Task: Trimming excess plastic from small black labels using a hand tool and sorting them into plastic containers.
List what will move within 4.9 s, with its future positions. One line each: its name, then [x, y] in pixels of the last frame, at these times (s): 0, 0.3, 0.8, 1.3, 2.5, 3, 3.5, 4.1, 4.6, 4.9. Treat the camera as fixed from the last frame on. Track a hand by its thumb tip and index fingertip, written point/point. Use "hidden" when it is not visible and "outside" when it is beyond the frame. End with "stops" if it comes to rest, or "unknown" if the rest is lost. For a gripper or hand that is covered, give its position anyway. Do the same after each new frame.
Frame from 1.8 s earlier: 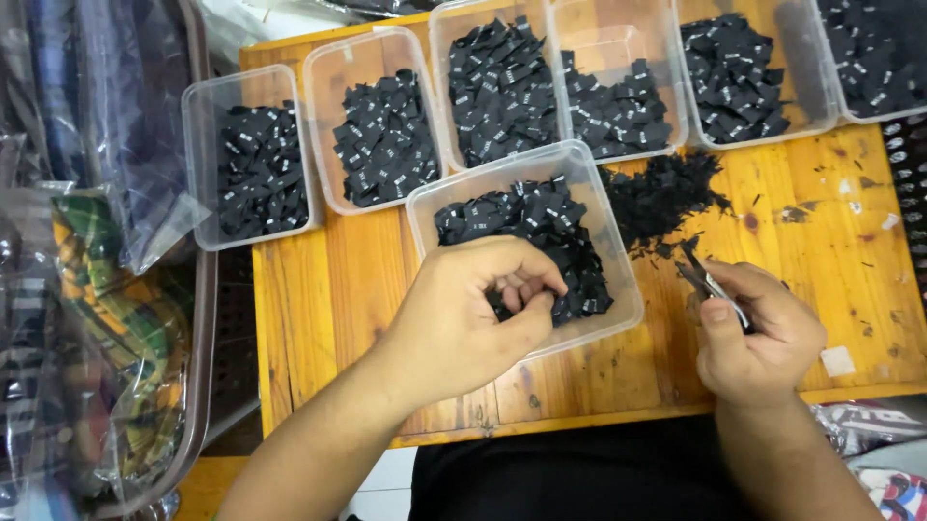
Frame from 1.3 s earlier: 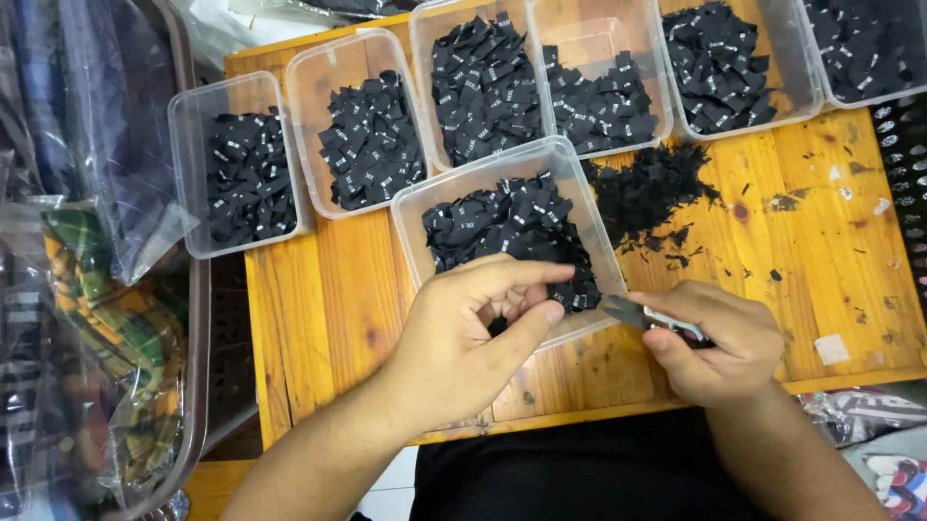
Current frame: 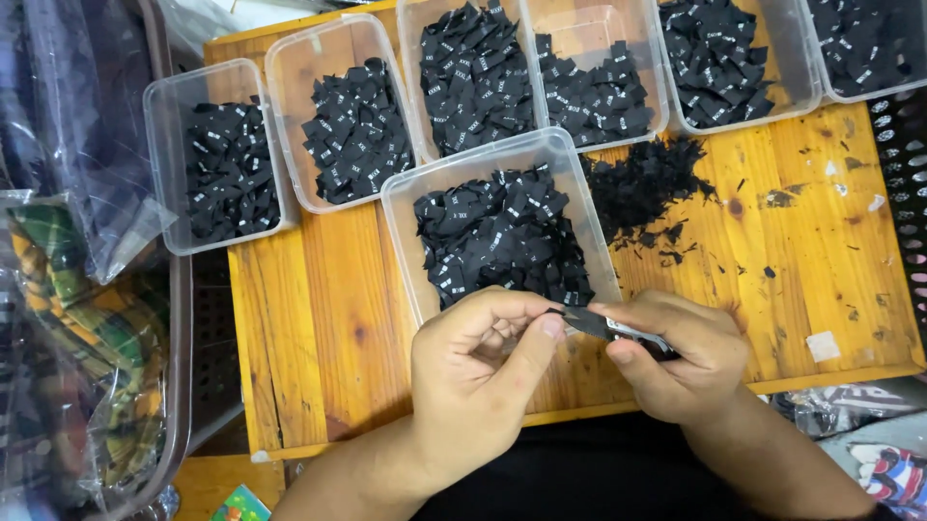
metal thread snips: [620, 331] [620, 332] [638, 334] [668, 309] [655, 312] [656, 312] [650, 322] [640, 332] [624, 336] [619, 337]
small black label: [555, 311] [560, 315] [572, 323] [568, 331] [565, 323] [560, 336] [551, 316] [555, 315] [556, 319] [560, 322]
left hand: [556, 322]/[559, 317] [562, 326]/[564, 319] [574, 331]/[577, 321] [556, 328]/[574, 320] [568, 330]/[559, 321] [572, 343]/[547, 352] [569, 336]/[553, 331] [559, 327]/[550, 307] [557, 327]/[557, 317] [560, 330]/[560, 319]
right hand: [611, 345]/[601, 305] [610, 348]/[599, 308] [628, 343]/[617, 307] [670, 329]/[652, 287] [668, 329]/[644, 291] [668, 332]/[640, 291] [656, 336]/[632, 301] [637, 349]/[616, 306] [618, 355]/[604, 309] [613, 357]/[598, 310]

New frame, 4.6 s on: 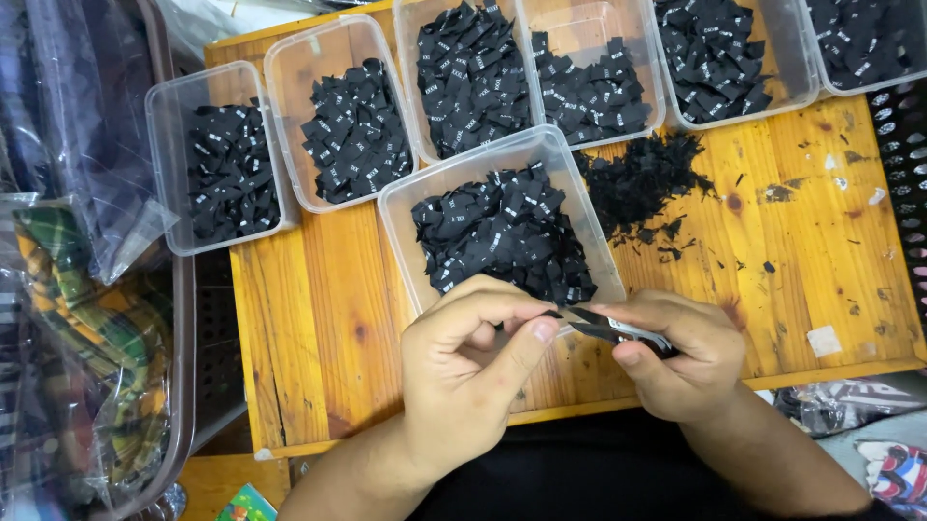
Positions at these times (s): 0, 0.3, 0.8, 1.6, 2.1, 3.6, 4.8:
metal thread snips: [620, 331] [614, 332] [611, 333] [609, 335] [649, 350] [708, 336] [688, 340]
small black label: [550, 314] [554, 317] [563, 321] [562, 323] [614, 332] [703, 321] [663, 315]
left hand: [551, 321]/[551, 312] [554, 325]/[554, 314] [561, 330]/[560, 317] [565, 329]/[562, 325] [617, 337]/[616, 336] [699, 328]/[699, 326] [659, 319]/[662, 317]
right hand: [614, 349]/[600, 305] [609, 351]/[594, 305] [606, 353]/[594, 305] [602, 352]/[593, 307] [646, 363]/[633, 319] [715, 345]/[692, 313] [691, 359]/[668, 316]

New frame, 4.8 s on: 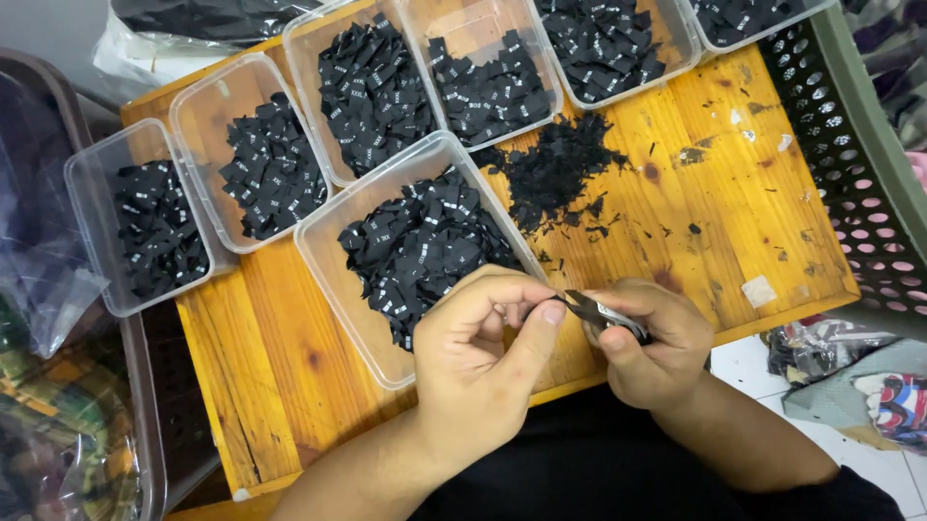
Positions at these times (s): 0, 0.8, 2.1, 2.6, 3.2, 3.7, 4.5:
metal thread snips: [605, 316] [601, 320] [597, 319] [603, 319] [599, 321] [599, 320] [634, 260]
left hand: [556, 303]/[556, 300] [546, 305]/[546, 306] [545, 304]/[546, 304] [547, 305]/[547, 305] [550, 305]/[553, 311] [550, 304]/[552, 310] [549, 303]/[559, 278]
right hand: [607, 334]/[588, 295] [601, 338]/[585, 300] [599, 334]/[581, 297] [603, 330]/[586, 298] [598, 333]/[582, 296] [596, 334]/[586, 295] [644, 277]/[628, 246]

